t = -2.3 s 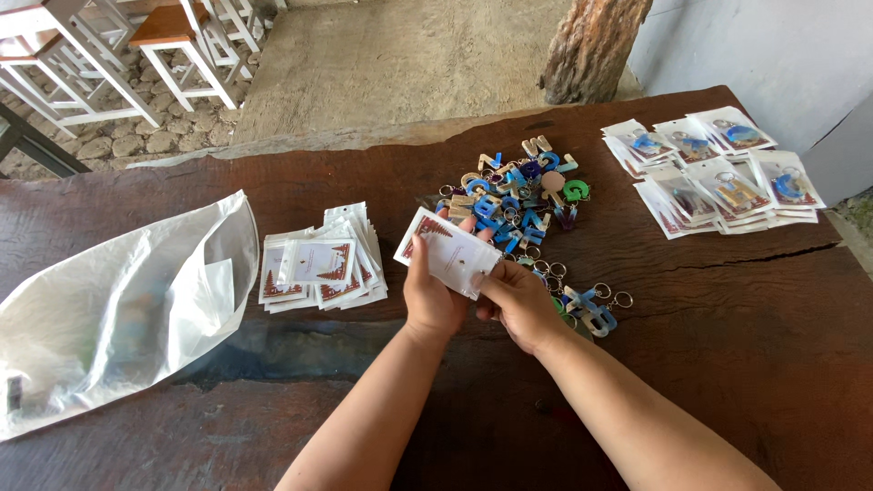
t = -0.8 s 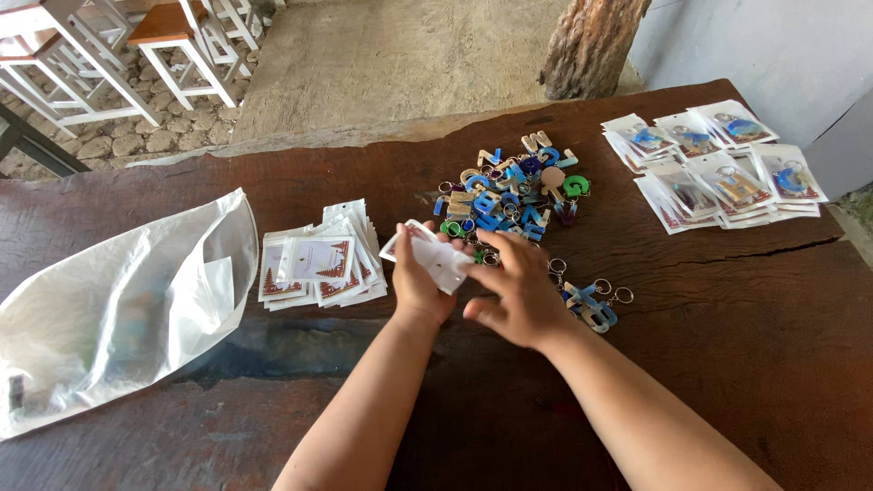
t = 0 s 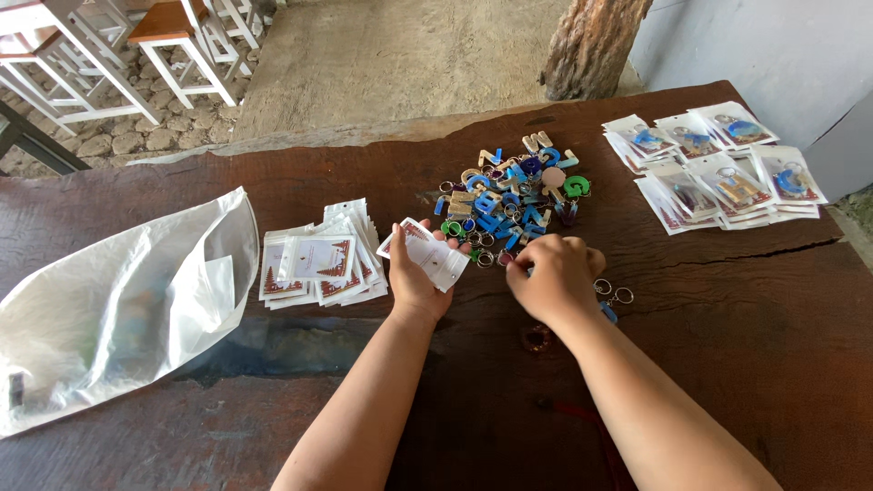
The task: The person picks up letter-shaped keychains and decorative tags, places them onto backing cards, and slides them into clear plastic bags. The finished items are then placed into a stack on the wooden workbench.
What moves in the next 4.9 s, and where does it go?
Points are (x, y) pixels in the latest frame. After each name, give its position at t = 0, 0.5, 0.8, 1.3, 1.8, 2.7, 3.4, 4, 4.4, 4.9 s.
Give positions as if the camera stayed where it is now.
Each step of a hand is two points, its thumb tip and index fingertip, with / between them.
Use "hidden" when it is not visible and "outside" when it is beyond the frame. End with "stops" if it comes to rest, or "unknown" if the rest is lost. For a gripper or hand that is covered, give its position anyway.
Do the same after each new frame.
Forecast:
small clear bag with printed card: (424, 254) (431, 254) (432, 254) (427, 254) (424, 253) (435, 256) (453, 255) (446, 253) (459, 255) (445, 253)
red letter keychain: (506, 258) (509, 237) (517, 238) (466, 274) (465, 276) (442, 261) (452, 250) (442, 245) (457, 247) (441, 243)
left hand: (397, 225)/(428, 220) (402, 224)/(435, 219) (401, 225)/(434, 220) (396, 227)/(431, 219) (382, 226)/(420, 216) (403, 229)/(441, 222) (455, 240)/(472, 226) (436, 232)/(457, 217) (455, 235)/(479, 223) (436, 230)/(459, 219)
right hand: (508, 266)/(518, 269) (510, 246)/(516, 235) (532, 232)/(533, 231) (476, 280)/(473, 267) (480, 286)/(483, 282) (452, 297)/(458, 279) (446, 327)/(460, 266) (447, 317)/(456, 261) (450, 317)/(468, 245) (445, 324)/(454, 251)

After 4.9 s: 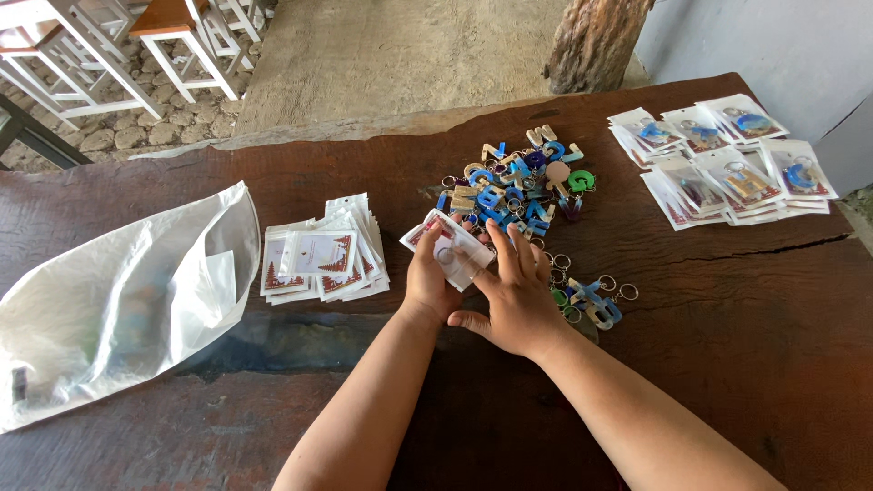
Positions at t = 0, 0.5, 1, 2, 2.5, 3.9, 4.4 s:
small clear bag with printed card: (447, 250) (455, 248) (461, 246) (464, 243) (472, 234) (492, 270) (491, 277)
red letter keychain: (443, 239) (449, 239) (455, 239) (458, 235) (464, 233) (485, 282) (485, 289)
left hand: (438, 226)/(462, 215) (451, 228)/(457, 224) (456, 226)/(458, 226) (451, 223)/(456, 229) (458, 223)/(451, 221) (495, 250)/(488, 258) (500, 255)/(492, 260)
right hand: (447, 321)/(456, 248) (449, 319)/(461, 247) (450, 315)/(468, 238) (455, 307)/(470, 237) (490, 257)/(514, 246) (506, 248)/(508, 258) (502, 251)/(506, 262)

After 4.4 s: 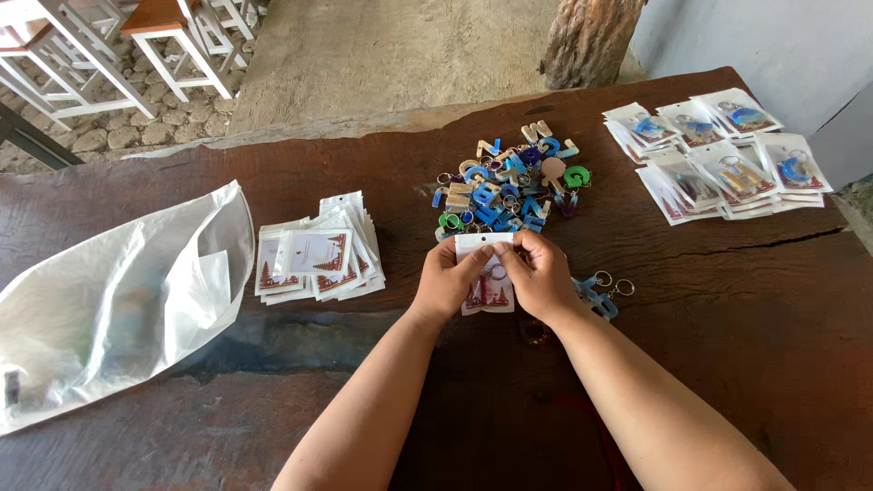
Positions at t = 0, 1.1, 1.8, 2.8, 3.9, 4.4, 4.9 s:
small clear bag with printed card: (486, 273) (488, 265) (500, 268) (496, 267) (508, 255) (492, 231) (521, 213)
red letter keychain: (480, 285) (486, 279) (497, 283) (496, 282) (497, 274) (503, 252) (535, 229)
left hand: (495, 251)/(487, 256) (486, 244)/(479, 250) (491, 246)/(481, 255) (493, 250)/(486, 255) (506, 254)/(497, 257) (488, 241)/(487, 245) (491, 249)/(502, 234)
right hand: (497, 247)/(501, 258) (504, 246)/(503, 253) (495, 248)/(499, 255) (499, 247)/(498, 255) (518, 229)/(520, 252) (484, 257)/(512, 248) (516, 247)/(535, 231)

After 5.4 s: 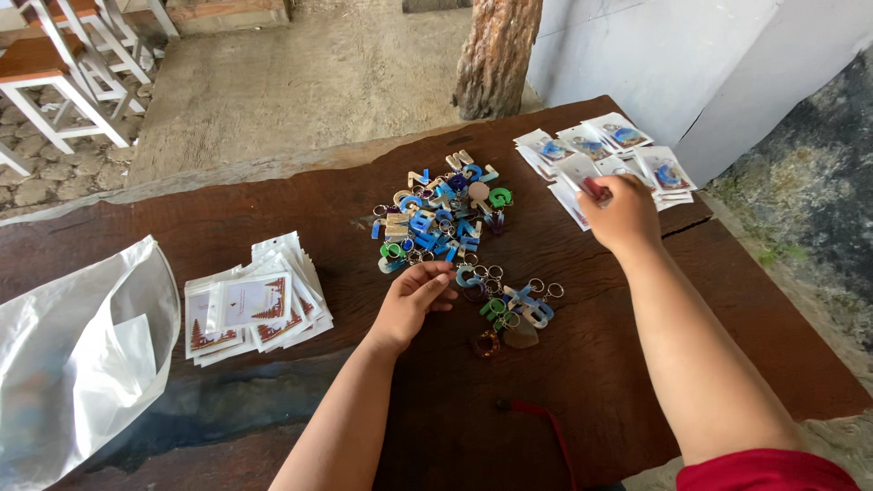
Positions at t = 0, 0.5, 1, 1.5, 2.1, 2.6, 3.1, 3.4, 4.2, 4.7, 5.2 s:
small clear bag with printed card: (248, 301) (248, 301) (248, 301) (248, 301) (245, 275) (416, 291) (416, 284) (409, 264) (430, 250) (424, 252) (431, 250)
left hand: (444, 277)/(448, 266) (446, 280)/(451, 269) (442, 275)/(446, 265) (343, 256)/(345, 252) (247, 283)/(212, 259) (419, 287)/(401, 253) (414, 276)/(417, 258) (400, 264)/(395, 247) (425, 277)/(423, 279) (423, 277)/(419, 283) (427, 276)/(429, 272)
right hand: (576, 197)/(594, 187) (585, 197)/(596, 189) (570, 194)/(590, 175) (417, 287)/(424, 275) (418, 297)/(419, 290) (427, 270)/(426, 267) (436, 272)/(437, 269) (436, 268)/(445, 269) (433, 287)/(439, 286) (433, 278)/(448, 284) (436, 283)/(444, 282)

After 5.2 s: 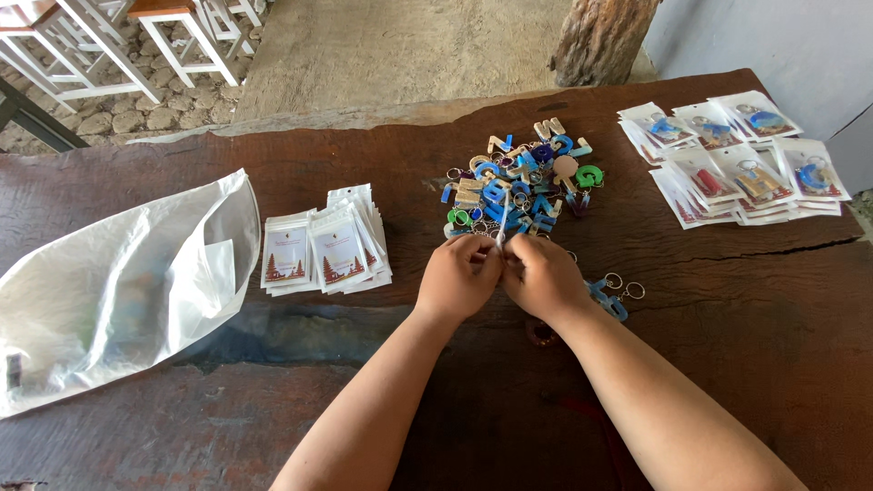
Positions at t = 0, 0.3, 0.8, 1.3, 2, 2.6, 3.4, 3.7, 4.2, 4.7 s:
small clear bag with printed card: (503, 225) (506, 223) (502, 226) (501, 224) (505, 225) (506, 213) (450, 247) (446, 246) (452, 244) (455, 246)
left hand: (495, 252)/(497, 248) (490, 255)/(489, 254) (489, 261)/(483, 263) (486, 256)/(478, 262) (482, 258)/(476, 261) (492, 234)/(504, 255) (410, 220)/(445, 200) (398, 219)/(436, 202) (392, 227)/(440, 206) (406, 231)/(458, 210)
right hand: (502, 261)/(511, 261) (501, 258)/(507, 254) (497, 266)/(508, 266) (493, 268)/(505, 263) (504, 254)/(512, 260) (519, 241)/(527, 252) (469, 265)/(474, 279) (471, 271)/(492, 273) (496, 259)/(455, 243) (497, 252)/(443, 244)

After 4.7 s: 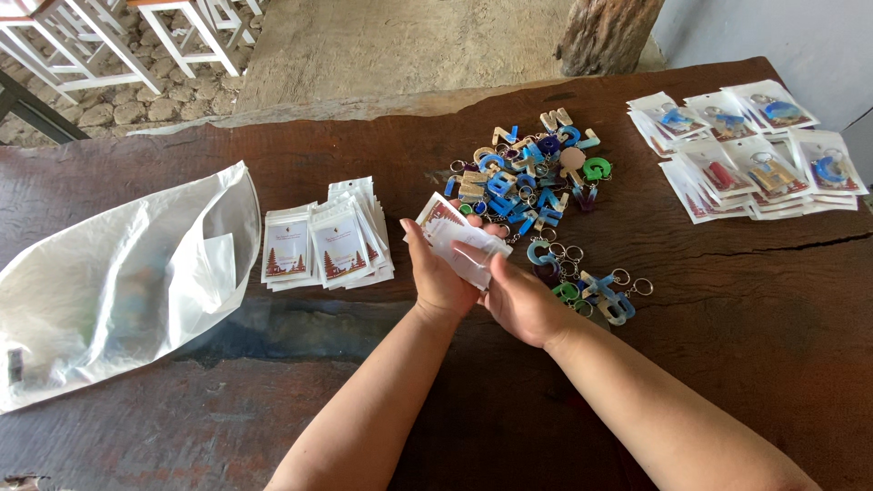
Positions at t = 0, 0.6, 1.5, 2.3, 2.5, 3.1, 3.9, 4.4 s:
small clear bag with printed card: (458, 241) (436, 239) (441, 239) (437, 237) (434, 236) (442, 239) stops
purple and blue letter keychain: (550, 274) (554, 264) (559, 253) (494, 257) (489, 254) (477, 257) (461, 250) (454, 244)
left hand: (407, 225)/(461, 203) (390, 214)/(433, 203) (399, 209)/(441, 202) (394, 212)/(436, 201) (389, 211)/(430, 201) (400, 215)/(445, 206) stops
right hand: (501, 247)/(446, 238) (492, 246)/(490, 249) (540, 259)/(558, 242) (504, 251)/(509, 264) (490, 258)/(497, 272) (485, 263)/(486, 279) (467, 266)/(471, 264) (465, 279)/(459, 264)

